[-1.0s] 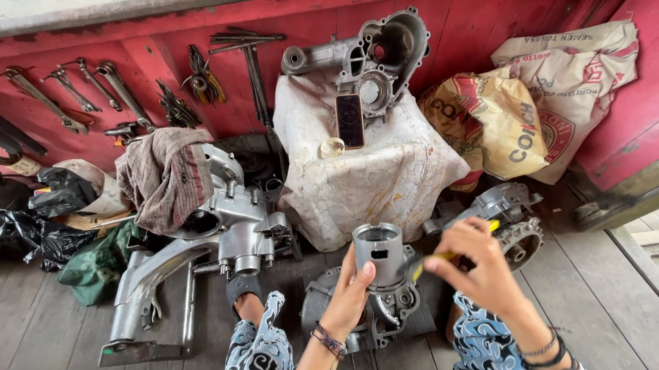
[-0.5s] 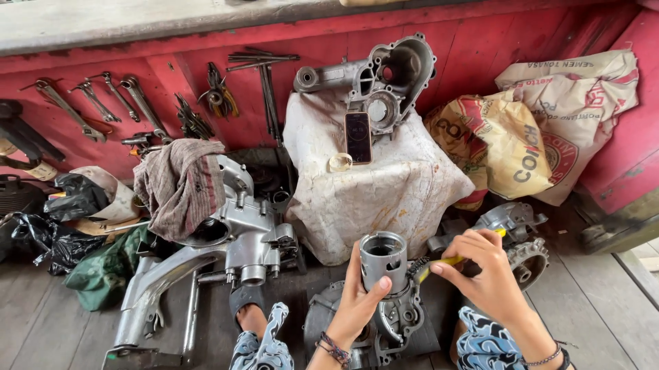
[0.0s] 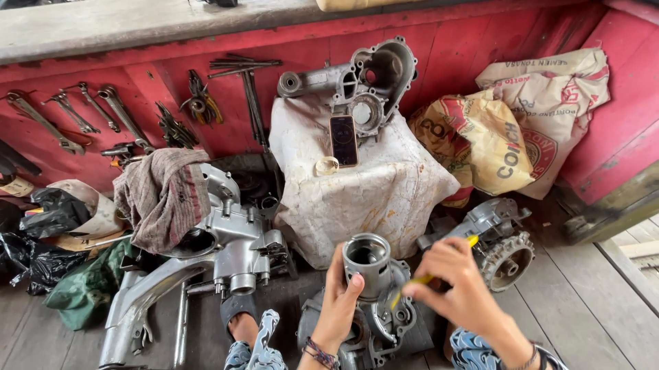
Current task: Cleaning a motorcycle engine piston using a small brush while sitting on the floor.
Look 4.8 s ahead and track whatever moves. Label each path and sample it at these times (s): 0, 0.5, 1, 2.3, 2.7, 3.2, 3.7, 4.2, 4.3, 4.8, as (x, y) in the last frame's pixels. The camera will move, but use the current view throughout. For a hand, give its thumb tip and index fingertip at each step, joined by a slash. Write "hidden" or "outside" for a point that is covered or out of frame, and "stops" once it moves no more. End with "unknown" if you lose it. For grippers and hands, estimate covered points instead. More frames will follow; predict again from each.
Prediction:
silver engine piston: (368, 265) (372, 273) (370, 273) (375, 275) (378, 278) (381, 278) (380, 279) (378, 279) (381, 280) (383, 287)
small yellow-handled brush: (432, 273) (435, 279) (448, 262) (440, 263) (443, 255) (446, 260) (451, 253) (443, 260) (446, 257) (447, 253)
left hand: (363, 277)/(355, 244) (374, 284)/(366, 249) (367, 278)/(361, 246) (367, 274)/(369, 249) (361, 264)/(380, 252) (371, 271)/(376, 257) (371, 273)/(375, 256) (360, 272)/(365, 253) (360, 274)/(359, 254) (361, 265)/(391, 257)
right hand: (404, 289)/(421, 286) (403, 298)/(424, 295) (414, 279)/(432, 275) (411, 273)/(429, 274) (419, 258)/(433, 262) (417, 267)/(433, 271) (417, 260)/(434, 264) (416, 268)/(436, 270) (417, 267)/(436, 269) (420, 261)/(430, 268)

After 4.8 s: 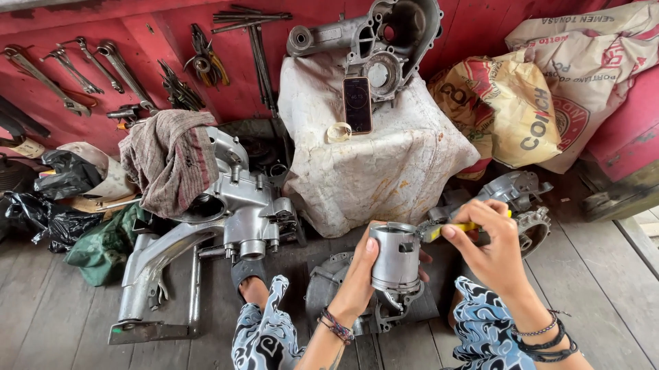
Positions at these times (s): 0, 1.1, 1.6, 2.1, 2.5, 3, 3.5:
silver engine piston: (395, 257) (384, 255) (381, 252) (389, 250) (379, 243) (383, 248) (374, 243)
small yellow-handled brush: (465, 225) (453, 239) (448, 245) (457, 230) (447, 246) (454, 235) (441, 248)
left hand: (374, 235)/(405, 227) (362, 235)/(384, 227) (362, 235)/(382, 225) (371, 236)/(385, 227) (362, 235)/(358, 217) (365, 237)/(372, 222) (356, 236)/(354, 217)
right hand: (436, 233)/(446, 239) (422, 250)/(437, 254) (420, 254)/(436, 257) (423, 242)/(441, 246) (413, 255)/(434, 257) (417, 246)/(437, 252) (414, 257)/(434, 261)

